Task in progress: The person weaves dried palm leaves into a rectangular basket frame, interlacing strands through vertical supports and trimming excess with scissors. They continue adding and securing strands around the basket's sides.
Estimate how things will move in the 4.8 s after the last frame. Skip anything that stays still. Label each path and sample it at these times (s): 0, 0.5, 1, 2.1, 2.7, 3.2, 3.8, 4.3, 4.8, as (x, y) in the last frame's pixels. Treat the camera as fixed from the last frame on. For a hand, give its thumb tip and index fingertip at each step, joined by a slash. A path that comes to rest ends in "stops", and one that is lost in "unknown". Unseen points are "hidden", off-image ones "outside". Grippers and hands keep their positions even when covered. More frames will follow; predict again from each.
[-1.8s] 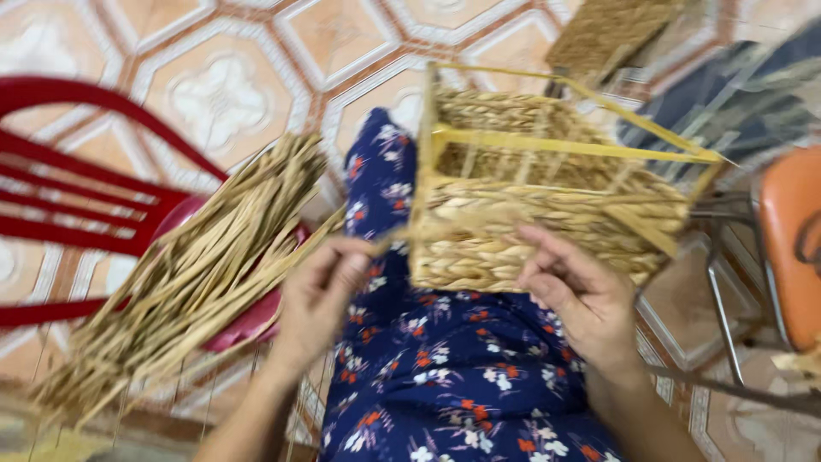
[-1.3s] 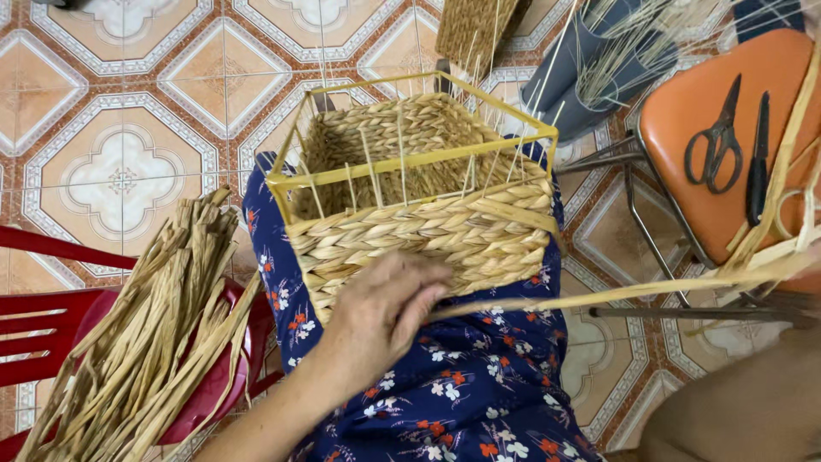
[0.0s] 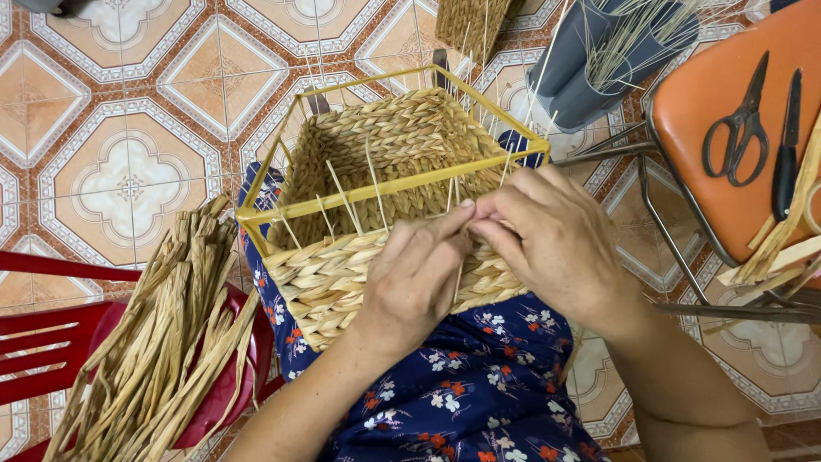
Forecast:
woven basket with yellow frame: (391, 212) (392, 211) (395, 211) (398, 202) (396, 204) (399, 205) (403, 206) stops
dried palm leaf strand: (470, 228) (489, 256) (628, 110) (542, 205) (605, 176) (578, 215) (533, 223) (530, 209) (555, 205)
left hand: (462, 244)/(462, 239) (472, 224)/(478, 205) (479, 229)/(477, 217) (482, 209)/(483, 191) (517, 215)/(503, 207) (504, 234)/(506, 216) (504, 211)/(505, 212) (509, 213)/(513, 202) (529, 192)/(524, 177)
right hand: (477, 226)/(488, 211) (509, 272)/(514, 257) (521, 213)/(512, 180) (567, 203)/(574, 193) (562, 232)/(565, 210) (531, 213)/(532, 199) (527, 199)/(533, 190) (530, 183)/(535, 175) (576, 211)/(576, 194)

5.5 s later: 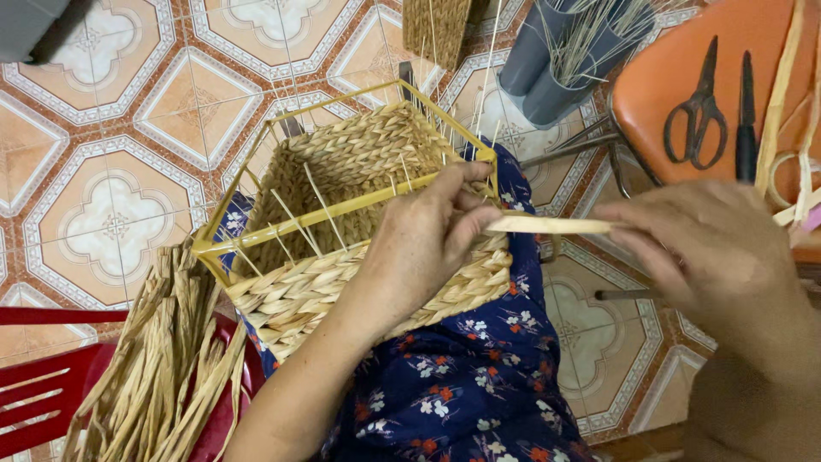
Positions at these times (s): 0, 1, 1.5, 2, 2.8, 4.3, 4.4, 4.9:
woven basket with yellow frame: (359, 216) (356, 225) (364, 229) (361, 233) (356, 228) (360, 224) (360, 224) (371, 235)
dried palm leaf strand: (552, 225) (405, 261) (408, 205) (410, 151) (587, 202) stops
left hand: (495, 216)/(487, 180) (497, 226)/(484, 205) (495, 224)/(482, 206) (479, 205)/(468, 193) (499, 271)/(521, 231) (453, 288)/(477, 260) (452, 296)/(481, 264) (434, 165)/(453, 163)
right hand: (611, 241)/(612, 219) (518, 179)/(518, 160) (513, 160)/(527, 143) (536, 154)/(537, 140) (653, 176)/(623, 155) (623, 257)/(647, 256) (624, 262)/(630, 240) (547, 253)/(546, 228)

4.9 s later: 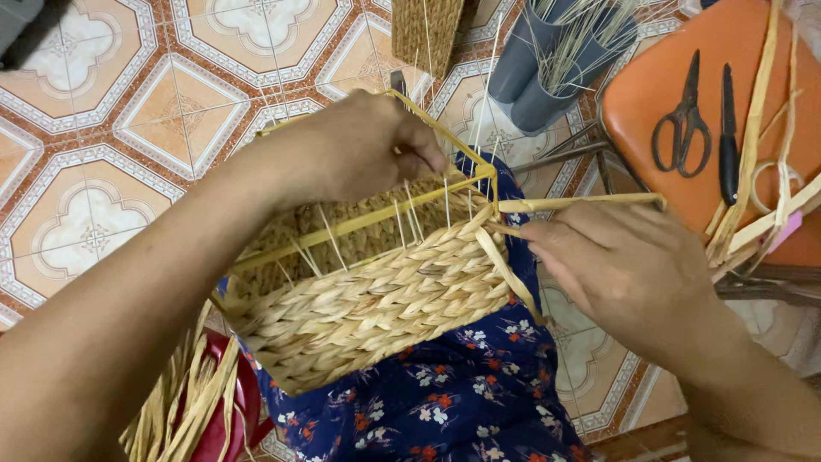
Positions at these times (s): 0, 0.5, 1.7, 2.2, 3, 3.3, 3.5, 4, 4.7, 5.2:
woven basket with yellow frame: (362, 241) (371, 242) (378, 238) (368, 240) (368, 240) (368, 240) (368, 240) (368, 242) (398, 141) (425, 157)
dried palm leaf strand: (577, 201) (577, 201) (577, 201) (528, 219) (510, 268) (510, 268) (505, 256) (493, 208) (392, 74) (423, 140)
left hand: (422, 170)/(440, 169) (440, 219)/(481, 227) (482, 233)/(485, 232) (379, 190)/(358, 181) (350, 191)/(342, 191) (329, 217)/(325, 212) (382, 178)/(377, 172) (501, 165)/(479, 200) (308, 215)/(323, 231) (359, 255)/(373, 260)
right hand: (533, 255)/(532, 230) (535, 269)/(502, 235) (493, 244)/(510, 237) (530, 217)/(513, 207) (518, 235)/(504, 213) (511, 229)/(505, 220) (519, 286)/(519, 274) (493, 200)/(480, 188) (440, 122)/(412, 87) (413, 197)/(439, 132)

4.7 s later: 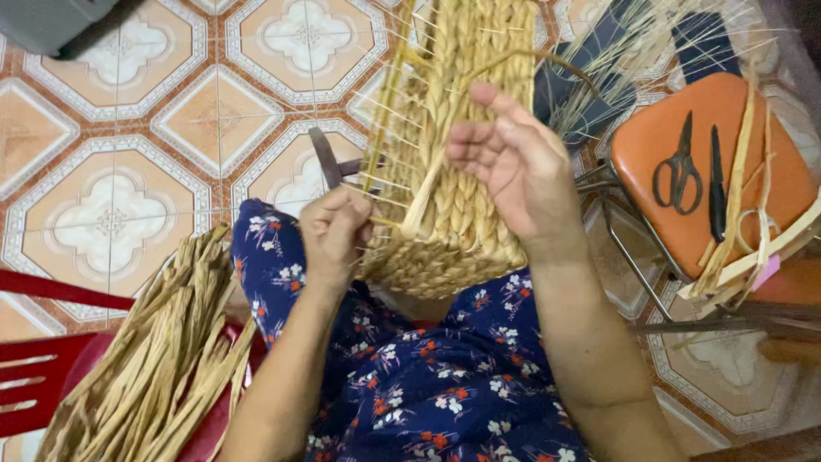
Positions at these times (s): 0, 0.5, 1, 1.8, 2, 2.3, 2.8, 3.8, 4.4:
woven basket with yellow frame: (449, 148) (463, 168) (456, 177) (459, 173) stops
dried palm leaf strand: (468, 83) (467, 151) (562, 267) (432, 254) (423, 245) (425, 245) (474, 249) (481, 213) (493, 214)
left hand: (360, 201)/(371, 219) (388, 252)/(400, 259) (409, 262)/(410, 262) (421, 266)/(419, 269) (416, 264)/(417, 261) (416, 264)/(420, 261) (427, 268)/(420, 268) (422, 272)/(426, 265) (414, 269)/(426, 263)
right hand: (503, 129)/(477, 99) (449, 203)/(480, 146) (738, 223)/(750, 180) (438, 257)/(436, 247) (423, 260)/(436, 248) (429, 260)/(441, 246) (522, 233)/(511, 229) (462, 263)/(440, 249) (437, 264)/(440, 257)

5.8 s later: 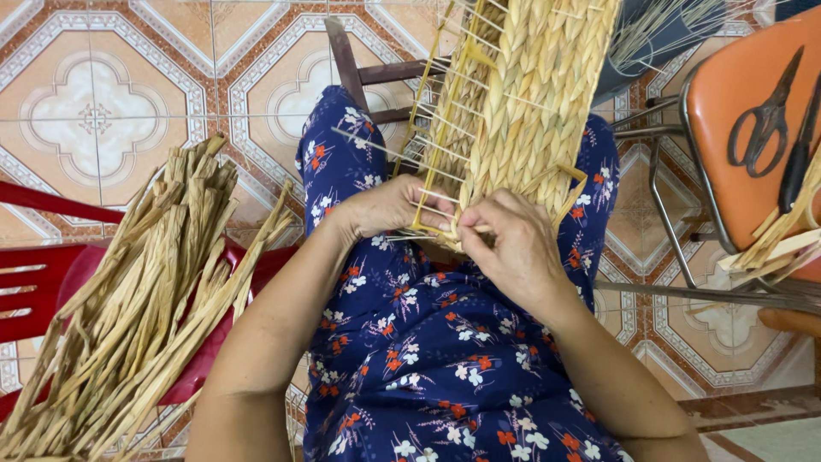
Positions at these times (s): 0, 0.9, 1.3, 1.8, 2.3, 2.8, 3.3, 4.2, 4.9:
dried palm leaf strand: (571, 176) (569, 176) (570, 182) (574, 182) (565, 181) (570, 180) (573, 182) (565, 184) (515, 211)
left hand: (447, 226)/(455, 221) (448, 228)/(457, 220) (448, 235)/(458, 226) (448, 227)/(456, 220) (445, 234)/(458, 223) (444, 228)/(453, 220) (445, 225)/(452, 218) (442, 233)/(453, 224) (431, 218)/(446, 212)
right hand: (463, 230)/(468, 227) (465, 233)/(470, 228) (464, 236)/(470, 234) (462, 230)/(474, 227) (462, 236)/(463, 230) (458, 225)/(470, 219) (466, 257)/(463, 230) (461, 236)/(466, 227) (533, 187)/(528, 177)

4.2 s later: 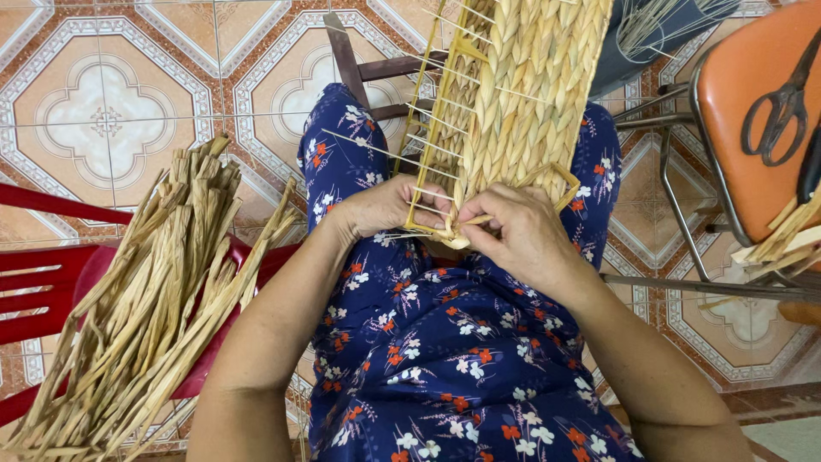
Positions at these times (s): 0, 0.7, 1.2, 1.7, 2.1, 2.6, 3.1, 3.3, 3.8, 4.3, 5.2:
dried palm leaf strand: (564, 176) (515, 205) (562, 176) (564, 171) (566, 171) (566, 169) (570, 169) (567, 169) (569, 171) stops
left hand: (443, 228)/(454, 220) (432, 214)/(447, 208) (399, 208)/(435, 214) (450, 225)/(443, 212) (450, 225)/(455, 212) (451, 228)/(456, 216) (435, 218)/(452, 211) (443, 220)/(452, 209) (455, 220)/(454, 213) (443, 220)/(451, 213) (404, 191)/(440, 214)
right hand: (461, 231)/(466, 222) (532, 180)/(527, 170) (484, 221)/(481, 216) (472, 215)/(472, 207) (471, 222)/(471, 210) (476, 219)/(470, 207) (466, 223)/(473, 213) (468, 220)/(469, 210) (476, 214)/(468, 203) (462, 220)/(467, 215) (465, 223)/(462, 214)

